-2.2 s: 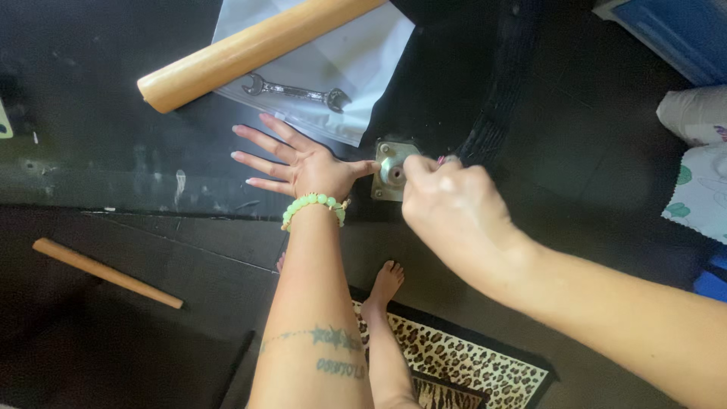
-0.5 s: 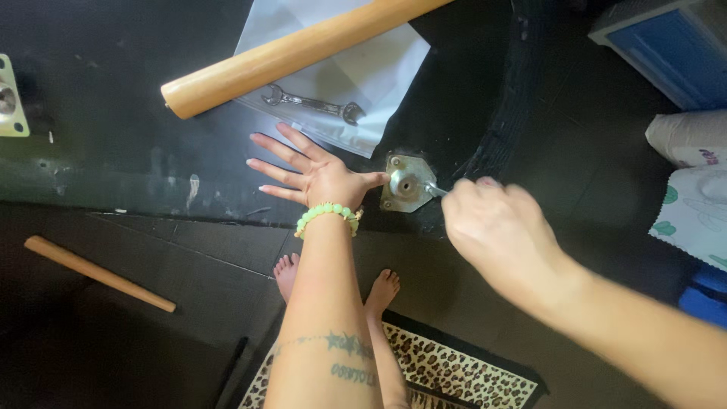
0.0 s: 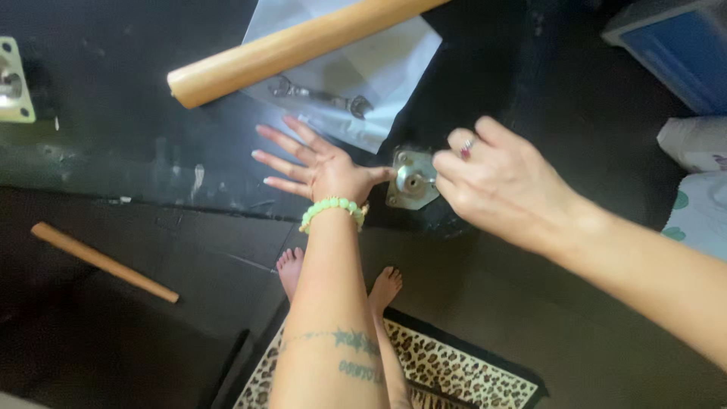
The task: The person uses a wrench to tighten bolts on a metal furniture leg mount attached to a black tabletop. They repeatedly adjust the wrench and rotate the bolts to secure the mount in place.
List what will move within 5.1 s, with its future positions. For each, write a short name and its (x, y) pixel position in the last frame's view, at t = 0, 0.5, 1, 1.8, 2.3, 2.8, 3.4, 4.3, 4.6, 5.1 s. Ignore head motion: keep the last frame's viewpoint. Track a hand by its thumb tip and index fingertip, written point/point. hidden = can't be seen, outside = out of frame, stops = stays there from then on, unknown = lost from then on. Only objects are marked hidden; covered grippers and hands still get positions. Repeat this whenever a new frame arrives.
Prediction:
silver open-end wrench: (465, 200) (474, 204) (452, 213) (460, 217) (449, 173) (440, 173) (448, 221) (474, 205) (465, 196) (447, 194)
right hand: (456, 180)/(462, 183) (502, 214)/(496, 203) (470, 245)/(468, 226) (468, 251)/(469, 248) (439, 197)/(454, 192) (440, 190)/(452, 186) (452, 249)/(457, 219) (488, 226)/(484, 202) (482, 219)/(475, 199) (471, 212)/(466, 203)

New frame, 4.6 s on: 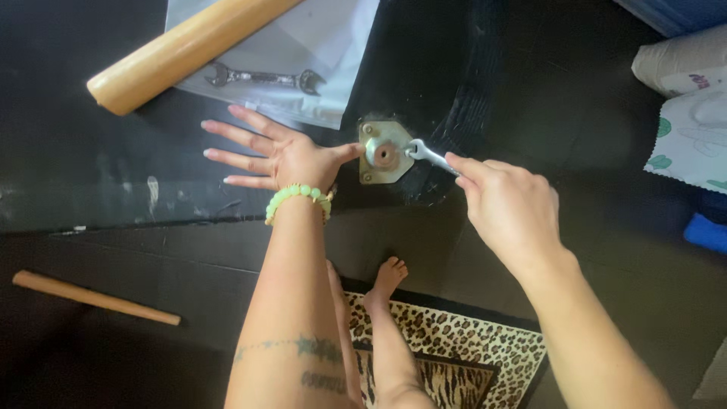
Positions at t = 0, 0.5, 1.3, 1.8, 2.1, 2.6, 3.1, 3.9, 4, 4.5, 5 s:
silver open-end wrench: (440, 161) (419, 162) (427, 155) (421, 157) (423, 162) (427, 172) (435, 164) (416, 180) (421, 179) (437, 184) (425, 171)
small metal bolt: (409, 152) (402, 154) (399, 157) (392, 154) (392, 153) (401, 157) (402, 159) (395, 166) (401, 161) stops
right hand: (461, 183)/(451, 163) (447, 175)/(440, 168) (458, 171)/(451, 157) (434, 142)/(425, 130) (461, 158)/(463, 145) (449, 186)/(442, 161) (445, 163)/(451, 150) (426, 201)/(411, 171) (434, 193)/(429, 157) (465, 205)/(456, 187) (433, 188)/(424, 166)

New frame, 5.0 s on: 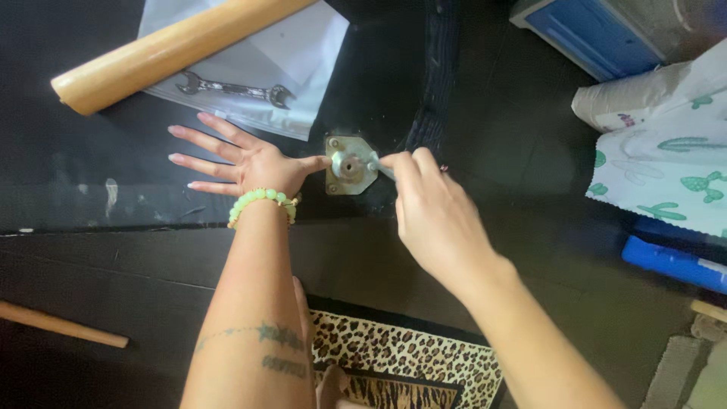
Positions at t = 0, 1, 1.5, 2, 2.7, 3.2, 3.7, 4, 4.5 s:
silver open-end wrench: (390, 173) (391, 172) (391, 172) (386, 172) (401, 185) (412, 178) (426, 169) (423, 166) (418, 161)
small metal bolt: (371, 165) (358, 166) (369, 165) (369, 165) (376, 167) (394, 155) (398, 149) (391, 152) (380, 156)
right hand: (397, 188)/(389, 168) (386, 191)/(383, 186) (414, 183)/(415, 173) (417, 191)/(411, 185) (410, 194)/(404, 167) (394, 186)/(397, 174) (471, 152)/(455, 150) (415, 136)/(392, 137) (482, 143)/(466, 149)

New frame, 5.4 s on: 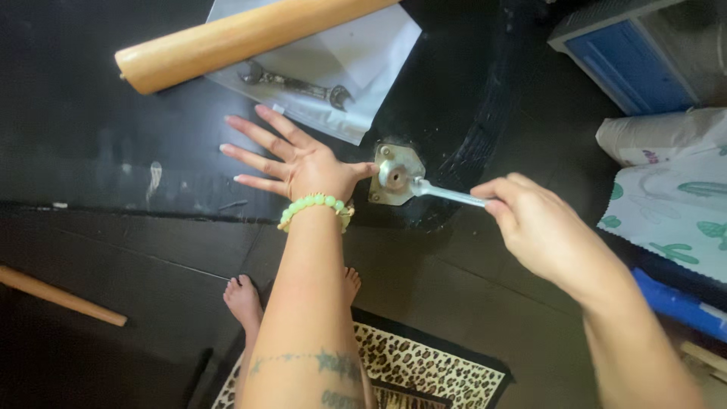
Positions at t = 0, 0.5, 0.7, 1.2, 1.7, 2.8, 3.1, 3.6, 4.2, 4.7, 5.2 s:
silver open-end wrench: (456, 195) (435, 194) (436, 192) (424, 196) (442, 194) (442, 201) (439, 196) (451, 192) (436, 181) (442, 192) (439, 196)
right hand: (487, 205)/(478, 195) (474, 215)/(469, 209) (462, 215)/(464, 212) (455, 226)/(449, 218) (473, 213)/(472, 211) (457, 225)/(449, 214) (470, 225)/(453, 194) (481, 215)/(463, 180) (465, 202)/(459, 197) (470, 194)/(468, 159) (468, 207)/(459, 200)

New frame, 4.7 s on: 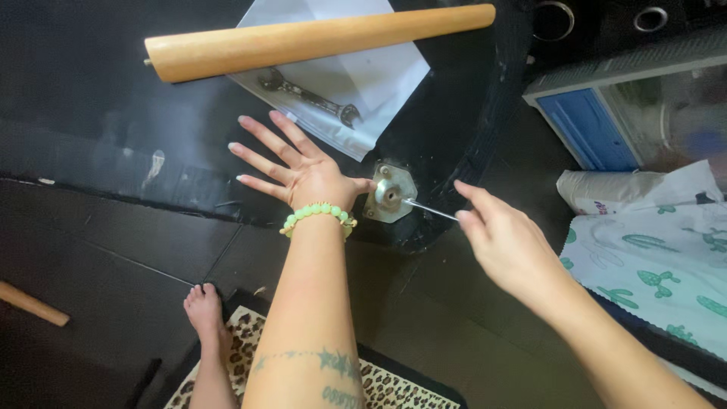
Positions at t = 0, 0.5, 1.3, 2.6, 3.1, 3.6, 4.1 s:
silver open-end wrench: (436, 211) (432, 215) (441, 228) (438, 214) (438, 187) (464, 213) (430, 230)
right hand: (462, 216)/(462, 184) (459, 228)/(450, 220) (461, 249)/(450, 227) (458, 223)/(447, 215) (453, 175)/(449, 170) (476, 241)/(475, 234) (442, 252)/(438, 226)

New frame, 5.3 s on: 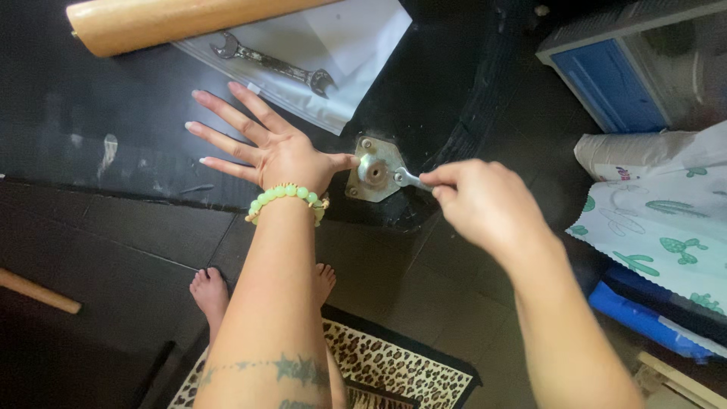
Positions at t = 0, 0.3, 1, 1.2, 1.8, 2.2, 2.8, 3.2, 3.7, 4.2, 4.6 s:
silver open-end wrench: (425, 185) (426, 180) (425, 201) (429, 201) (418, 186) (420, 166) (406, 151) (420, 157) (419, 162) (448, 164) (443, 160)
small metal bolt: (399, 176) (399, 177) (400, 175) (400, 176) (398, 179) (398, 170) (394, 176) (401, 180) (401, 181) (419, 182) (415, 180)
right hand: (439, 190)/(426, 179) (439, 189)/(439, 181) (435, 217)/(432, 193) (437, 215)/(436, 200) (438, 199)/(437, 199) (455, 176)/(451, 171) (397, 182)/(410, 179) (407, 185)/(417, 180) (404, 184)/(413, 179) (430, 180)/(426, 181) (431, 180)/(424, 180)

